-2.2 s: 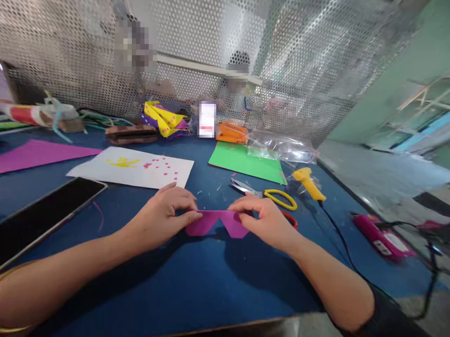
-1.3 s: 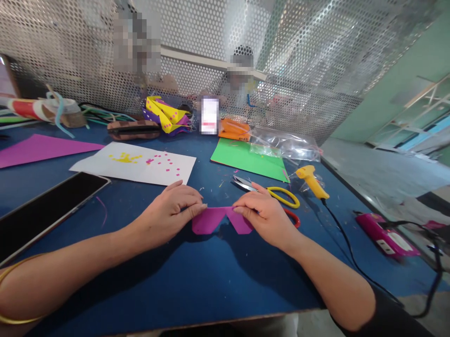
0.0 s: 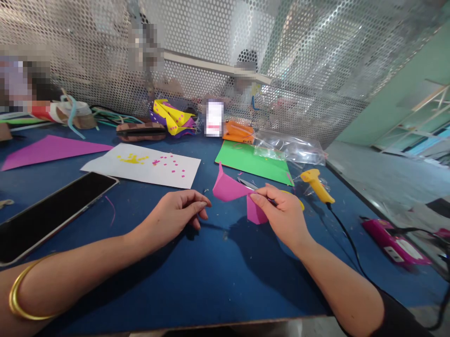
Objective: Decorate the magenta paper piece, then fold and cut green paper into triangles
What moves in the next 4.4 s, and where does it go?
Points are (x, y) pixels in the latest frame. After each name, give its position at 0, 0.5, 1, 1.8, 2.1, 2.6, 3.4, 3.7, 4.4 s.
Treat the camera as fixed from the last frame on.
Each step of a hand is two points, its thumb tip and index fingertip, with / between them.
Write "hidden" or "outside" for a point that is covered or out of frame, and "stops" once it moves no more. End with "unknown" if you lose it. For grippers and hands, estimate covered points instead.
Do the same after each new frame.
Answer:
magenta paper sunglasses: (240, 193) (222, 220) (224, 224) (223, 221) (221, 213) (218, 221) (216, 228) (215, 225) (221, 218)
left hand: (211, 200)/(210, 208) (215, 222)/(220, 213) (214, 213)/(206, 226) (211, 209)/(202, 224) (209, 203)/(201, 217) (213, 208)/(197, 227) (215, 219)/(205, 235) (216, 215)/(208, 231) (212, 213)/(209, 220)
right hand: (252, 194)/(252, 204) (233, 218)/(235, 221) (242, 221)/(224, 219) (253, 208)/(234, 196) (267, 185)/(259, 183) (239, 213)/(240, 217) (231, 219)/(231, 225) (231, 214)/(230, 221) (236, 214)/(232, 208)

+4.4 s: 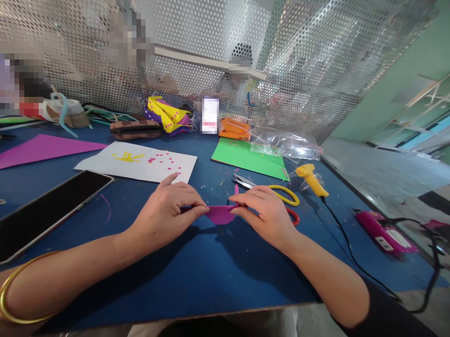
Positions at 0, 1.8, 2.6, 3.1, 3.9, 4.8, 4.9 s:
magenta paper sunglasses: (217, 213) (215, 208) (216, 209) (213, 202) stops
left hand: (207, 208)/(205, 215) (200, 187)/(198, 199) (202, 199)/(205, 201) (210, 203)/(214, 204) (204, 204)/(211, 214) (204, 214)/(207, 219) (203, 217)/(209, 221)
right hand: (231, 209)/(227, 203) (240, 198)/(236, 203) (234, 203)/(231, 194) (255, 207)/(223, 195) (274, 195)/(218, 198) (283, 182)/(215, 206) (282, 182)/(215, 207)

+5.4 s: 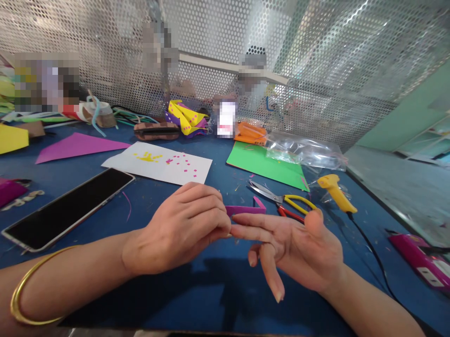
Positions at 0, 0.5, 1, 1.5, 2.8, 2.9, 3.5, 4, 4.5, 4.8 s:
left hand: (229, 226)/(228, 232) (226, 211)/(221, 217) (235, 226)/(222, 218) (229, 224)/(235, 222) (229, 213)/(221, 215) (243, 258)/(227, 229) (232, 216)/(218, 229) (230, 216)/(217, 227) (226, 226)/(218, 239) (224, 221)/(216, 234)
right hand: (313, 198)/(238, 219) (312, 192)/(240, 211) (321, 199)/(235, 210) (307, 196)/(227, 231) (306, 204)/(222, 239) (304, 205)/(218, 242) (279, 242)/(264, 213) (273, 209)/(267, 192) (274, 204)/(270, 186) (268, 202)/(266, 196)

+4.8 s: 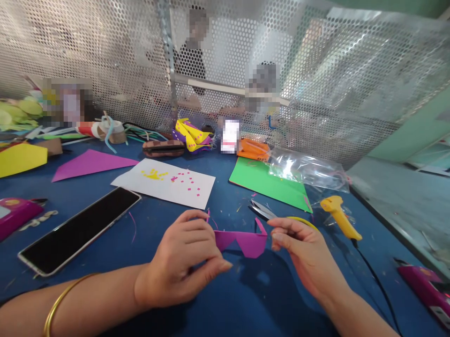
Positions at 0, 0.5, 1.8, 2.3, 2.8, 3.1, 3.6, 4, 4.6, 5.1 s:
magenta paper sunglasses: (236, 240) (236, 240) (236, 240) (236, 240) (236, 240) (236, 240) (236, 240) (235, 239) (245, 241) (249, 242)
white paper sheet with small yellow and pink cutouts: (168, 182) (168, 182) (168, 182) (164, 183) (173, 178) (179, 176) (186, 180) (188, 188) (191, 191) (190, 199)
left hand: (227, 256)/(220, 269) (221, 229)/(219, 246) (183, 181)/(184, 178) unknown
right hand: (270, 233)/(268, 224) (277, 228)/(275, 208) (305, 220)/(298, 208) (194, 210)/(196, 205) (199, 200)/(197, 204) (209, 195)/(211, 190) (211, 200)/(217, 201) (239, 242)/(239, 239) (259, 240)/(257, 248) (262, 241)/(261, 251)

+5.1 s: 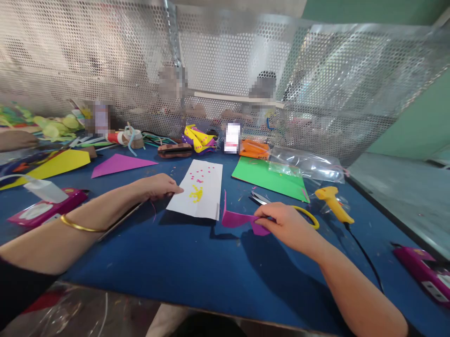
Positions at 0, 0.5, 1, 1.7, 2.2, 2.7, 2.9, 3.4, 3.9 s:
magenta paper sunglasses: (247, 221) (254, 214) (259, 213) (241, 234) (233, 231) (234, 230) (239, 235) (219, 222) (221, 223)
yellow hot glue gun: (333, 203) (333, 203) (333, 203) (333, 203) (333, 203) (332, 195) (330, 196) (350, 186) (268, 198)
left hand: (187, 194)/(172, 195) (191, 209)/(183, 219) (205, 202)/(207, 202) (235, 228)/(231, 229) (224, 223)/(215, 231) (237, 230)/(232, 220) (241, 233)/(239, 235) (238, 212)/(229, 218) (240, 203)/(236, 214)
right hand: (258, 218)/(257, 226) (265, 213)/(265, 220) (272, 213)/(272, 221) (251, 226)/(245, 230) (269, 210)/(262, 206) (326, 200)/(336, 201) (324, 199)/(338, 201) (313, 187)/(323, 189) (246, 208)/(255, 203)

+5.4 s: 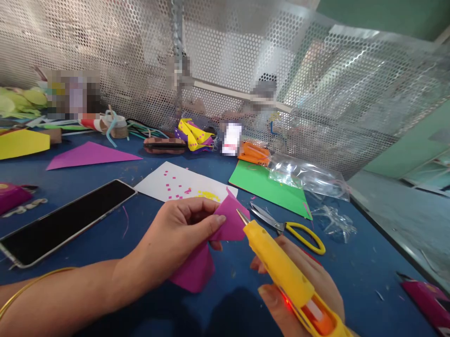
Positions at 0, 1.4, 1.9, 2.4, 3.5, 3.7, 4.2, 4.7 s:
yellow hot glue gun: (288, 277) (283, 277) stops
left hand: (234, 217)/(228, 224) (235, 224)/(236, 229) (234, 226)/(236, 230) (234, 225)/(237, 229) (235, 226)/(236, 229) stops
right hand: (263, 282)/(261, 273) (258, 274)/(265, 286) (253, 278)/(263, 284) (253, 277)/(267, 287) (252, 278)/(266, 286) (251, 279)/(267, 287) (251, 279)/(260, 282) (253, 276)/(258, 278)

